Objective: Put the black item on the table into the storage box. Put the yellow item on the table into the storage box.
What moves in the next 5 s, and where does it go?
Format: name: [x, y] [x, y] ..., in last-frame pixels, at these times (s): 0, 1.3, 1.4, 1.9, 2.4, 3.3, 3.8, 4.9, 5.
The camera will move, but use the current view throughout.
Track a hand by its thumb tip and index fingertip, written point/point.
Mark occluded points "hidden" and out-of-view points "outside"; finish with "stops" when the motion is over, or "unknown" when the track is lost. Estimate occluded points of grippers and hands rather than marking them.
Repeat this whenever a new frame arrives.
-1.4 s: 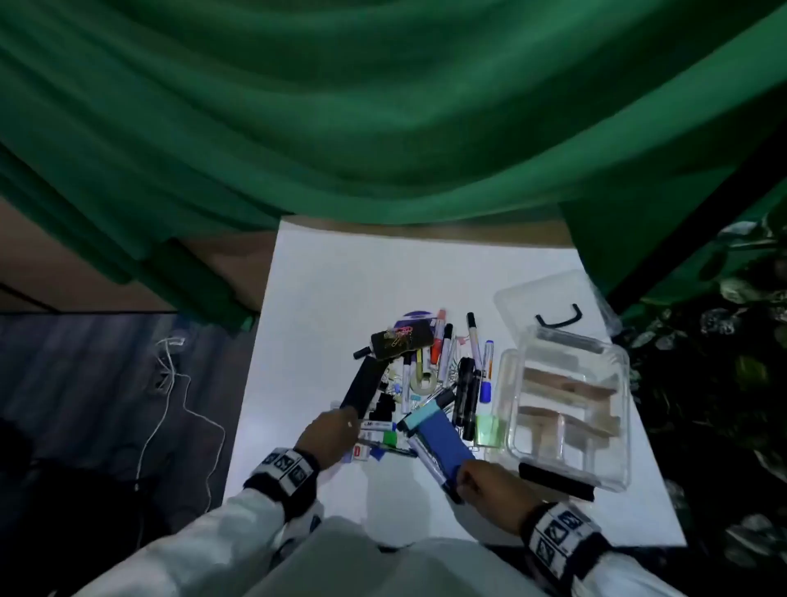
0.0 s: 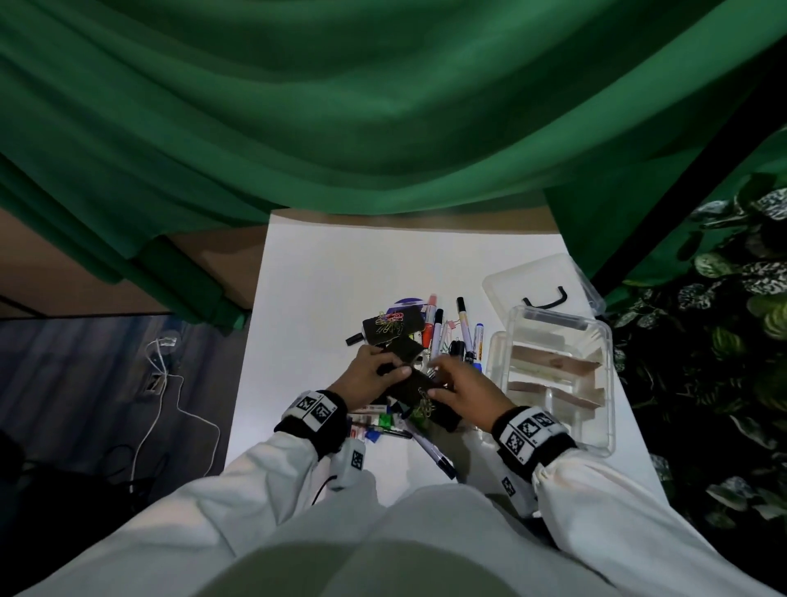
black eraser with pink and purple label: [396, 357] [383, 372] [387, 374] [383, 372] [441, 312] [545, 310] [576, 347] [543, 338] [543, 338]
blue and black eraser: [424, 391] [406, 380] [407, 382] [411, 379] [493, 305] [537, 344] [577, 335] hidden hidden
left hand: [409, 369]/[404, 375] [376, 353]/[365, 378] [381, 357]/[370, 380] [369, 353]/[360, 381] [455, 321]/[435, 331] [527, 307]/[525, 310] [555, 339]/[559, 340] [396, 331]/[386, 299] [384, 343]/[378, 310]
right hand: [430, 389]/[429, 369] [411, 394]/[415, 383] [404, 396]/[412, 380] [424, 401]/[426, 391] [524, 322]/[510, 304] [564, 350]/[555, 354] [608, 344]/[593, 319] [465, 319]/[456, 320] [438, 332]/[432, 337]

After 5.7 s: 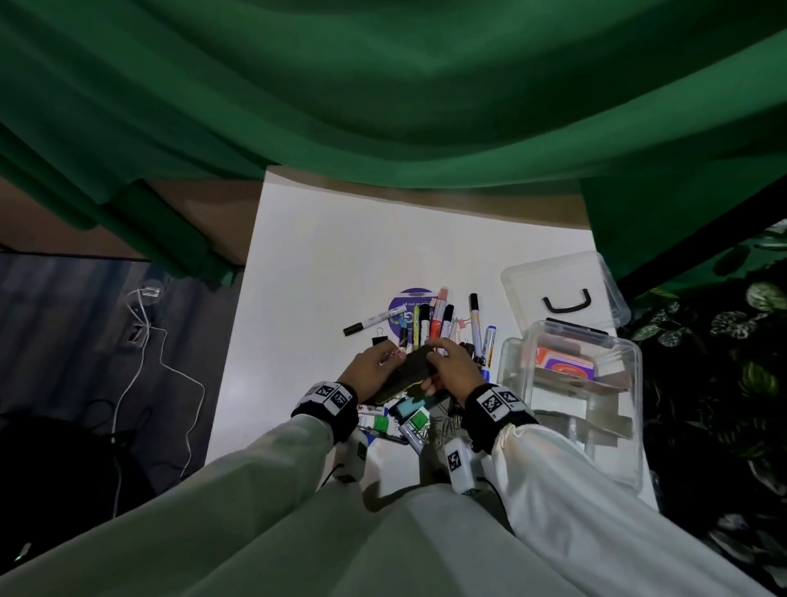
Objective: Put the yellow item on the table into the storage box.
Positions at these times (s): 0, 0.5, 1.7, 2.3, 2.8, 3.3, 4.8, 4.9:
yellow and black eraser: [407, 370] [414, 365] [582, 360] [563, 356] [595, 366] [589, 368] stops
small green box: hidden hidden [496, 424] [531, 338] [585, 362] [570, 367] [555, 361] [555, 361]
left hand: [405, 353]/[398, 363] [409, 374]/[409, 363] [491, 433]/[501, 401] [549, 342]/[544, 333] [596, 357]/[600, 344] [564, 362]/[564, 357] [348, 429]/[339, 404] [343, 447]/[341, 407]
right hand: [433, 354]/[425, 344] [442, 344]/[437, 361] [594, 384]/[590, 344] [612, 366]/[594, 348] [635, 378]/[628, 338] [637, 377]/[625, 336] [426, 443]/[418, 441] [432, 452]/[417, 432]

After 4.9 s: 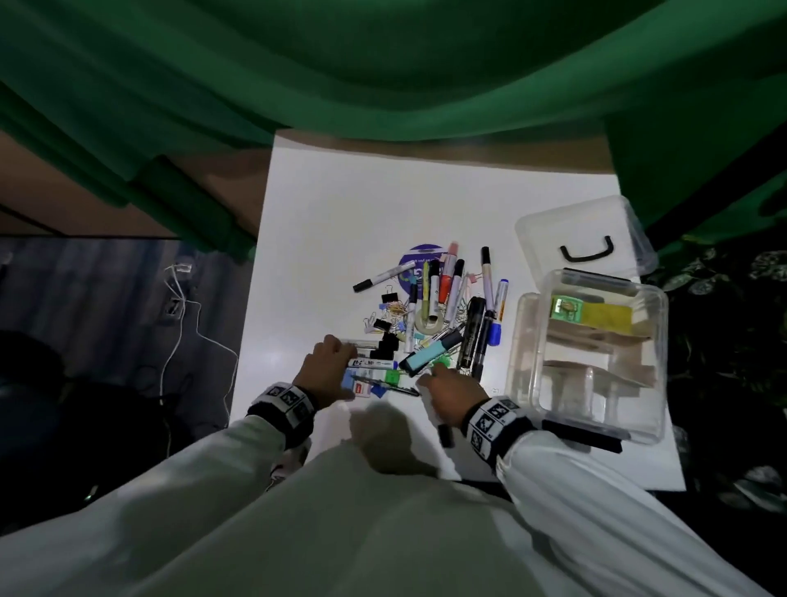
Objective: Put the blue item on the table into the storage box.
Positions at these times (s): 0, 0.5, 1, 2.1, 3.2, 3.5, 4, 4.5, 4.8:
small blue box: [348, 379] [331, 373] hidden [374, 338] [602, 290] [594, 297] [579, 308] [566, 318] [566, 318]
clear storage box with dividers: [596, 357] [596, 357] [596, 357] [596, 357] [596, 357] [596, 357] [596, 357] [584, 357] [571, 366]
left hand: [354, 397]/[351, 361] [335, 384]/[330, 358] [369, 386]/[353, 365] [392, 343]/[394, 322] [613, 298]/[600, 282] [586, 315]/[581, 296] [481, 285]/[483, 291] [428, 328]/[436, 307] [429, 335]/[439, 319]
right hand: [439, 401]/[425, 383] [388, 388]/[384, 375] [423, 376]/[403, 348] [414, 338]/[410, 332] [630, 311]/[630, 305] [638, 309]/[624, 298] [569, 291]/[567, 267] [620, 293]/[619, 267] [635, 316]/[614, 283]

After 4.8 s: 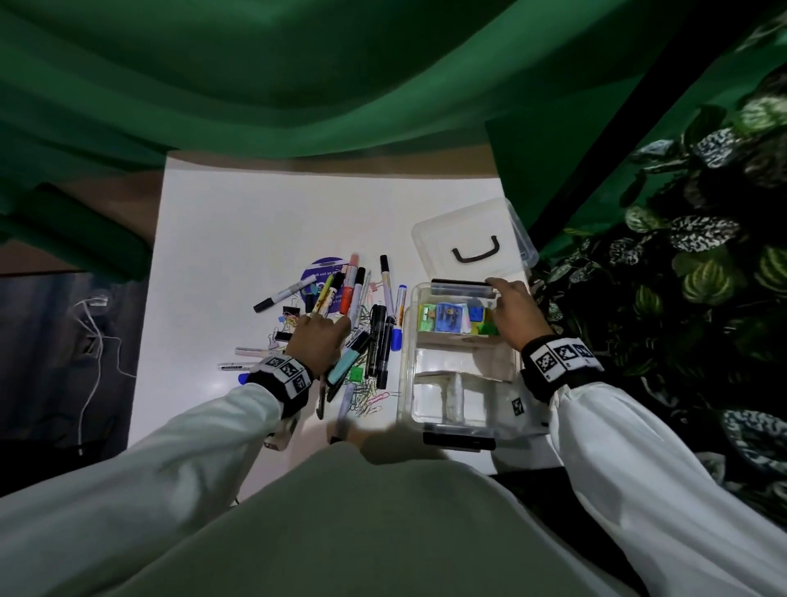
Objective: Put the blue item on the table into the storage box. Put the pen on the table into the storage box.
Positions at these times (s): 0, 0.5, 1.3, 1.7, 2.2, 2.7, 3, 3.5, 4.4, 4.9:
bunch of black markers: [380, 342] [380, 342] [380, 342] [380, 342] [380, 342] [380, 342] [380, 342] [380, 342] [370, 327] [371, 321]
bunch of white markers with blue and black caps: [246, 366] [246, 366] [246, 366] [246, 366] [246, 366] [269, 376] [274, 362] [266, 370] [276, 384] [271, 365]
left hand: [330, 348]/[339, 331] [417, 315]/[415, 298] [348, 362]/[342, 352] [319, 368]/[314, 352] [247, 387]/[261, 357] [258, 378]/[270, 348] [263, 374]/[272, 349] [260, 384]/[272, 360] [283, 394]/[285, 379] [289, 375]/[282, 366]
right hand: [507, 310]/[490, 281] [502, 301]/[488, 285] [382, 336]/[370, 333] [344, 374]/[346, 363] [344, 364]/[343, 348] [456, 314]/[463, 305] [395, 312]/[398, 307] [346, 394]/[354, 399] [366, 351]/[399, 339] [359, 336]/[374, 337]

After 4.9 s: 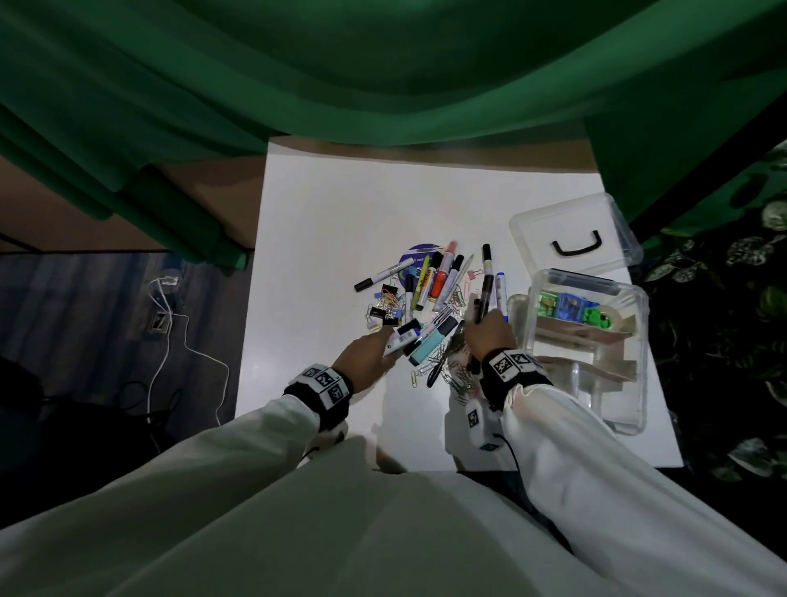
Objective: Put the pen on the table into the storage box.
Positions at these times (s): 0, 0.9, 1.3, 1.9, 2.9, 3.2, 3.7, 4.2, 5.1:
bunch of black markers: [481, 305] [588, 348] hidden hidden hidden hidden hidden hidden hidden
bunch of white markers with blue and black caps: [402, 337] [607, 328] [646, 368] hidden hidden hidden hidden hidden hidden
pair of markers with black and blue caps: [494, 281] [494, 281] [494, 281] [494, 281] [491, 276] [518, 242] [560, 332] [598, 362] hidden
teal highlighter with black cap: [432, 341] [432, 341] [432, 341] hidden [431, 274] [439, 274] [520, 271] [588, 330] hidden
left hand: [402, 352]/[392, 343] [556, 336]/[555, 319] [591, 349]/[600, 345] [441, 344]/[430, 315] [434, 284]/[418, 278] [441, 287]/[424, 287] [531, 291]/[512, 291] [581, 342]/[575, 325] [414, 295]/[413, 275]
right hand: [471, 319]/[482, 322] [592, 350]/[582, 342] [661, 343]/[654, 319] [481, 298]/[482, 281] [486, 283]/[507, 268] [507, 241]/[513, 225] [575, 340]/[552, 326] [638, 338]/[624, 333] [475, 278]/[473, 278]

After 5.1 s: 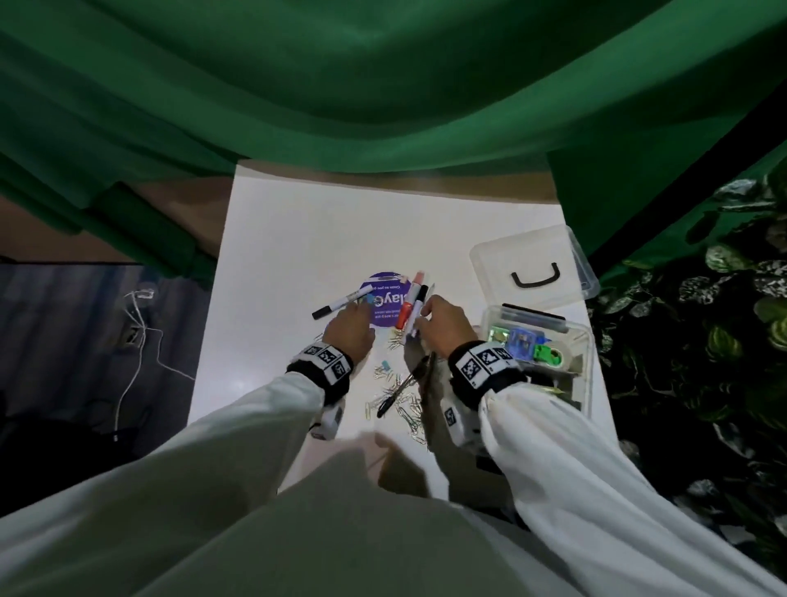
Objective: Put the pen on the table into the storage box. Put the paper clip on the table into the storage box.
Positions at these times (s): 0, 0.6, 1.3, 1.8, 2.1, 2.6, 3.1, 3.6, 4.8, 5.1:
bunch of red, pink and white markers: [413, 303] [409, 294] [447, 303] [442, 324] [446, 298] [500, 353] [531, 381] hidden [530, 378] [530, 378]
white marker with black cap: [342, 302] [339, 302] [375, 309] [412, 368] [415, 371] [421, 352] [523, 355] hidden [522, 391] [522, 391]
left hand: [368, 326]/[369, 306] [359, 313]/[354, 303] [364, 318]/[368, 304] [400, 384]/[393, 375] [404, 387]/[396, 373] [418, 374]/[409, 370] [521, 374]/[516, 359] [507, 368]/[513, 358] [358, 388]/[366, 360] [356, 387]/[366, 363]
right hand: [424, 313]/[424, 313] [399, 301]/[424, 297] [438, 314]/[457, 317] [437, 342]/[441, 345] [434, 314]/[441, 319] [502, 375]/[490, 349] [562, 384]/[552, 381] [529, 344]/[519, 337] [432, 398]/[420, 390] [430, 392]/[425, 387]

